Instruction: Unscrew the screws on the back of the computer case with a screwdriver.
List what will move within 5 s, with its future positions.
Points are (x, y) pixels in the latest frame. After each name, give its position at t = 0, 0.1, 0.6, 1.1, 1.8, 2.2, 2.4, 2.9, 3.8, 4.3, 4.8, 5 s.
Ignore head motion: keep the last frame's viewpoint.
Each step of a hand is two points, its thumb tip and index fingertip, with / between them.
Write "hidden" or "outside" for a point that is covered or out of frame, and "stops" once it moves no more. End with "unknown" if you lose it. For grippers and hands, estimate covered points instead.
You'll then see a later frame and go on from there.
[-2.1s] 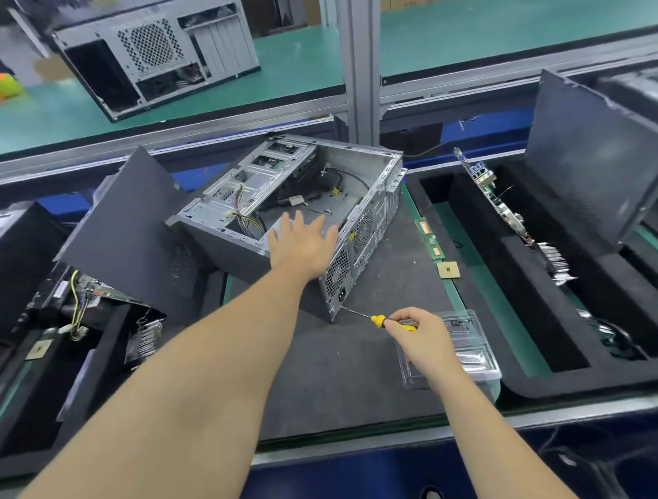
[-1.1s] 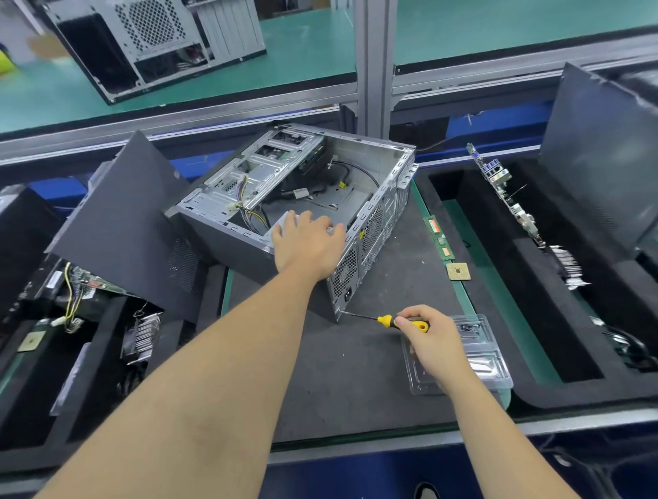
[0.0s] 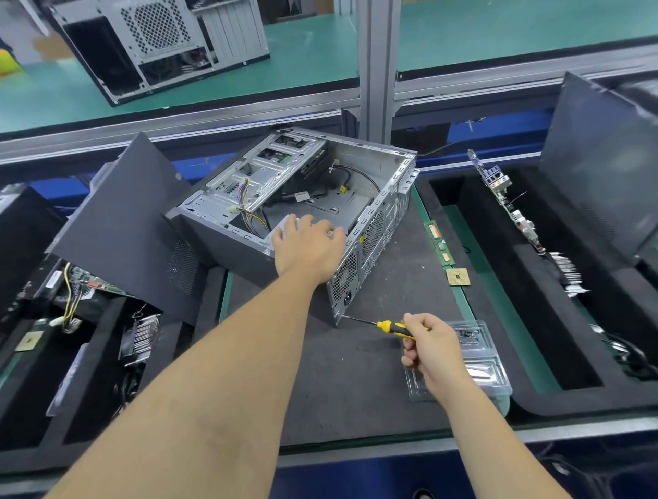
right hand: (404, 317)/(402, 330) (402, 320)/(401, 330) (393, 327)/(394, 334) (406, 318)/(409, 353) (385, 324)/(388, 349) (392, 318)/(396, 347) (393, 315)/(402, 346) (388, 323)/(405, 346) (413, 322)/(407, 338) (404, 329)/(399, 324) (407, 321)/(398, 324) (403, 327)/(398, 315)

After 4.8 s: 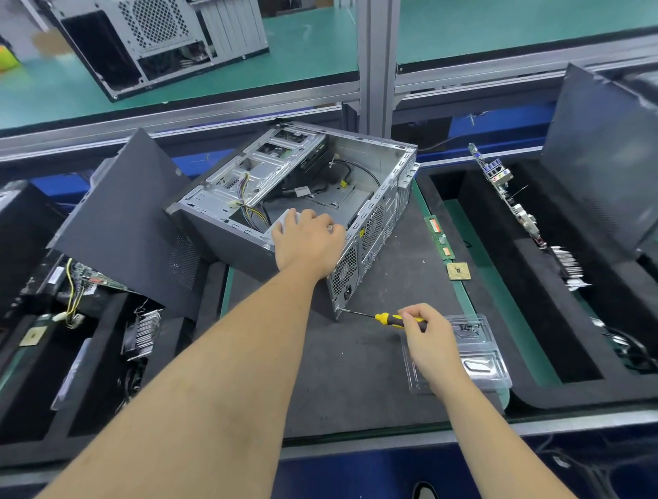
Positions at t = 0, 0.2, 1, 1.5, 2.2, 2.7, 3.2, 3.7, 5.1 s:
right hand: (407, 315)/(398, 318) (403, 321)/(398, 309) (396, 324)/(399, 310) (400, 319)/(398, 320) (401, 315)/(399, 320) (409, 308)/(400, 325) (399, 323)/(400, 311) (406, 314)/(398, 321) (407, 311)/(399, 322)

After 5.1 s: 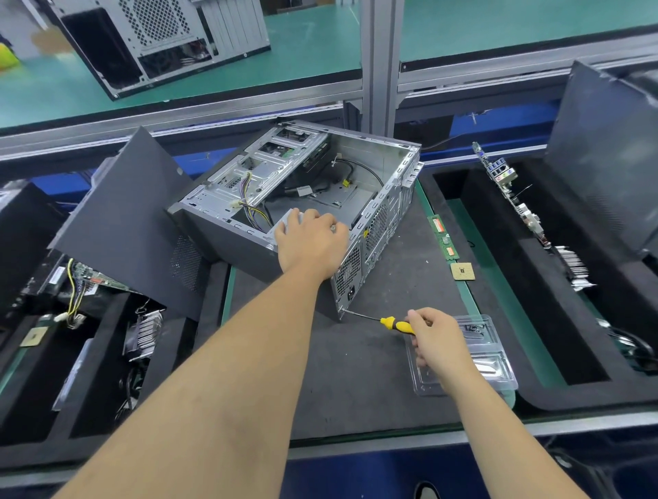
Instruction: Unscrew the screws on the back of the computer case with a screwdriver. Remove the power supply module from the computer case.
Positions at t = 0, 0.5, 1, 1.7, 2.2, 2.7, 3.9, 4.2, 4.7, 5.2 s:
yellow and black screwdriver: (390, 322) (390, 318) (389, 317) (390, 322) (389, 320) (390, 314) (391, 316) (412, 298) (438, 289) (425, 288)
left hand: (330, 224)/(333, 231) (329, 223)/(333, 238) (272, 267)/(255, 256) (345, 328)/(347, 329) (344, 327)/(345, 326) (352, 317)/(358, 319) (356, 311)/(361, 314) (365, 317)/(372, 319) (445, 330)/(427, 332) (380, 211)/(381, 210)
right hand: (412, 311)/(404, 323) (404, 316)/(404, 311) (408, 309)/(404, 310) (407, 312)/(404, 320) (414, 304)/(407, 325) (404, 314)/(405, 305) (413, 310)/(408, 313) (435, 300)/(429, 301) (462, 293)/(455, 291) (444, 292)/(441, 293)

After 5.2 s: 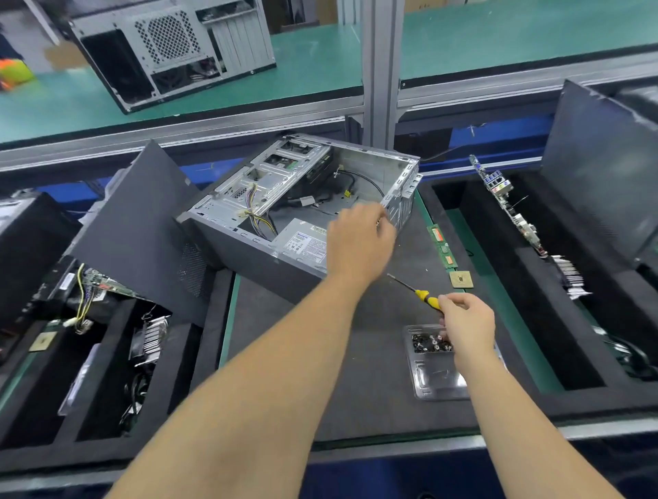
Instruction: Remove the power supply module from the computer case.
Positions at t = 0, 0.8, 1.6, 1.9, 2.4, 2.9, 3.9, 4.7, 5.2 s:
grey power supply module: (304, 243) (333, 257) (324, 278) (324, 277) (323, 276) (323, 277) (324, 276) (285, 251) (303, 265)
left hand: (380, 221)/(381, 220) (323, 234)/(311, 238) (307, 232)/(299, 243) (308, 232)/(300, 241) (308, 233)/(299, 243) (308, 233)/(299, 243) (308, 233)/(299, 244) (313, 229)/(308, 249) (318, 233)/(313, 255)
right hand: (443, 299)/(439, 300) (447, 305)/(434, 296) (352, 308)/(321, 241) (349, 307)/(323, 238) (349, 301)/(324, 238) (348, 304)/(323, 239) (351, 305)/(328, 252) (364, 269)/(334, 247) (365, 277)/(332, 256)

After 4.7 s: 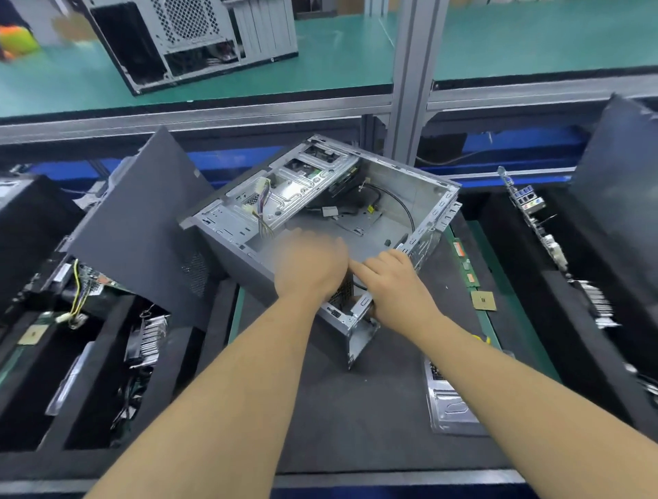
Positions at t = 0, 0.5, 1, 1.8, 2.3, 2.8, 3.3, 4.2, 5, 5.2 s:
grey power supply module: (303, 262) (323, 279) (325, 283) (316, 287) (317, 287) (315, 286) (315, 289) (317, 291) (321, 288) (321, 287)
left hand: (334, 238)/(325, 258) (339, 244)/(330, 265) (313, 229)/(311, 255) (310, 233)/(304, 257) (306, 235)/(309, 256) (307, 232)/(310, 253) (307, 233)/(308, 255) (309, 232)/(310, 254) (313, 233)/(317, 244) (313, 232)/(316, 244)
right hand: (387, 288)/(354, 260) (386, 294)/(351, 269) (327, 271)/(329, 267) (321, 259)/(325, 263) (320, 255)/(329, 263) (322, 261)/(326, 265) (321, 260)/(324, 264) (320, 261)/(321, 258) (326, 254)/(326, 255) (324, 254)/(325, 256)

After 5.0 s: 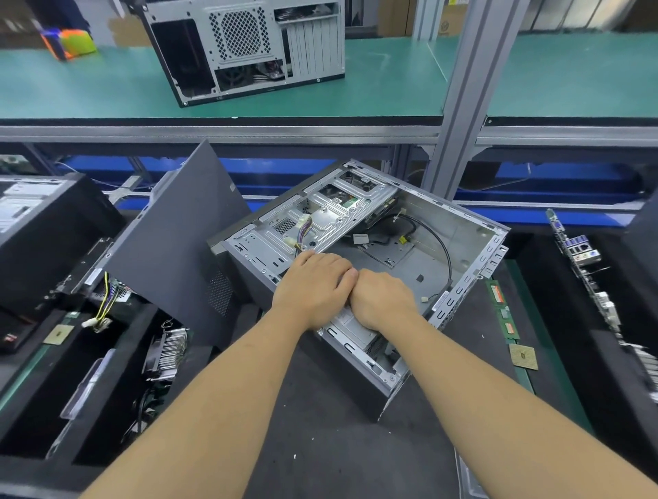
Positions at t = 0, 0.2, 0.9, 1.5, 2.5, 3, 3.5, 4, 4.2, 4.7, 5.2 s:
grey power supply module: (351, 325) (351, 324) (348, 326) (351, 322) (346, 321) (348, 321) (363, 299) (362, 300) (363, 301) (356, 297) (351, 295)
left hand: (349, 268)/(350, 277) (349, 267)/(350, 278) (349, 268)/(349, 282) (349, 266)/(349, 277) (347, 263)/(348, 273) (347, 259)/(348, 265) (347, 261)/(350, 250) (343, 257)/(348, 256) (348, 258)/(347, 256) (326, 248)/(305, 209) (295, 237)/(266, 237)
right hand: (359, 290)/(359, 290) (358, 290)/(358, 292) (355, 294)/(353, 295) (359, 290)/(356, 293) (358, 295)/(354, 294) (356, 278)/(357, 286) (374, 241)/(377, 252) (348, 292)/(350, 272) (337, 296)/(350, 241) (332, 287)/(354, 242) (331, 286)/(355, 244)

